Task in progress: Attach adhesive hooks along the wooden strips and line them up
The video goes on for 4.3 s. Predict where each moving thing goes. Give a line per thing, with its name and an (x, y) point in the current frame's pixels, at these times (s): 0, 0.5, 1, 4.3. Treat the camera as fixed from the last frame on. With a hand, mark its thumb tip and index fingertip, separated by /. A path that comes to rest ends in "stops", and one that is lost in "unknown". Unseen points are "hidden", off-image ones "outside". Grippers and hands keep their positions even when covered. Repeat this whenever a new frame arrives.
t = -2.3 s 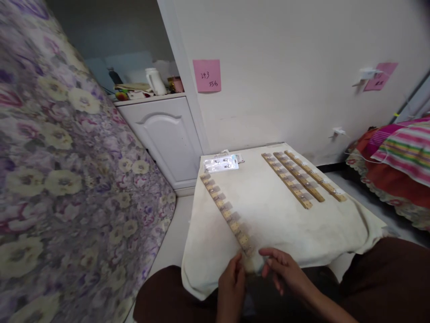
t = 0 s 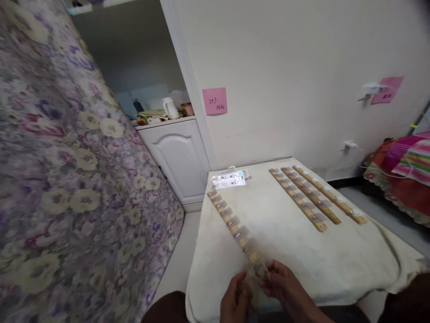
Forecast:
wooden strip for adhesive hooks: (234, 228) (235, 229) (237, 231) (292, 201)
left hand: (247, 286)/(247, 276) (243, 275)/(241, 267) (243, 275)/(242, 269) (251, 276)/(246, 269)
right hand: (264, 272)/(262, 270) (264, 272)/(260, 269) (266, 275)/(262, 272) (323, 252)/(321, 243)

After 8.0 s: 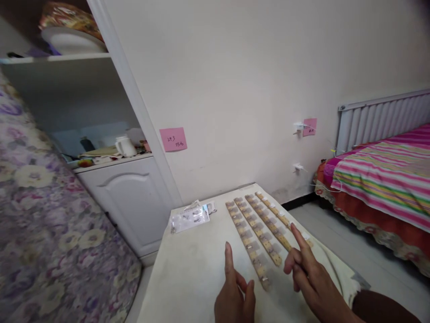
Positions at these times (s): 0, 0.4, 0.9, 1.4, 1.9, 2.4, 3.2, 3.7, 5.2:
left hand: (246, 281)/(224, 250) (254, 296)/(243, 274) (272, 306)/(262, 290) (274, 305)/(270, 286) (267, 303)/(268, 285) (264, 302)/(266, 290) (263, 307)/(265, 294) (263, 306)/(265, 293) (255, 290)/(252, 280)
right hand: (294, 265)/(294, 229) (293, 277)/(287, 267) (283, 301)/(279, 287) (278, 299)/(275, 287) (273, 287)/(273, 284) (270, 286)/(271, 284) (267, 282)/(268, 283) (267, 281)/(269, 282) (261, 280)/(262, 277)

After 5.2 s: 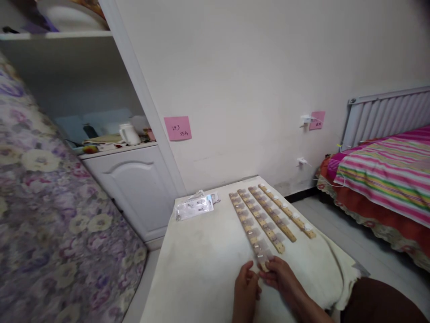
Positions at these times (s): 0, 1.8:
wooden strip for adhesive hooks: (249, 227) (200, 283)
left hand: (259, 272)/(254, 263) outside/(200, 310)
right hand: (263, 264)/(264, 261) outside

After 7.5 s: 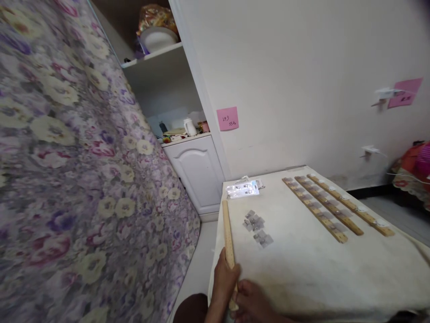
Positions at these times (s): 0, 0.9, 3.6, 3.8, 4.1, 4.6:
wooden strip for adhesive hooks: (314, 208) (314, 208) (310, 200) (309, 209) (292, 223) (274, 231)
left hand: (234, 265)/(228, 247) (225, 266)/(221, 250) unknown

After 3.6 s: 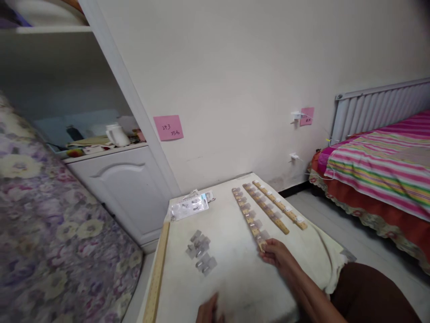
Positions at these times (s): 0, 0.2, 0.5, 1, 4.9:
wooden strip for adhesive hooks: (249, 218) (247, 229) (229, 252) (209, 269) (175, 296)
right hand: (261, 246)/(264, 246) (261, 261)/(264, 261) (253, 314)/(258, 309) outside outside

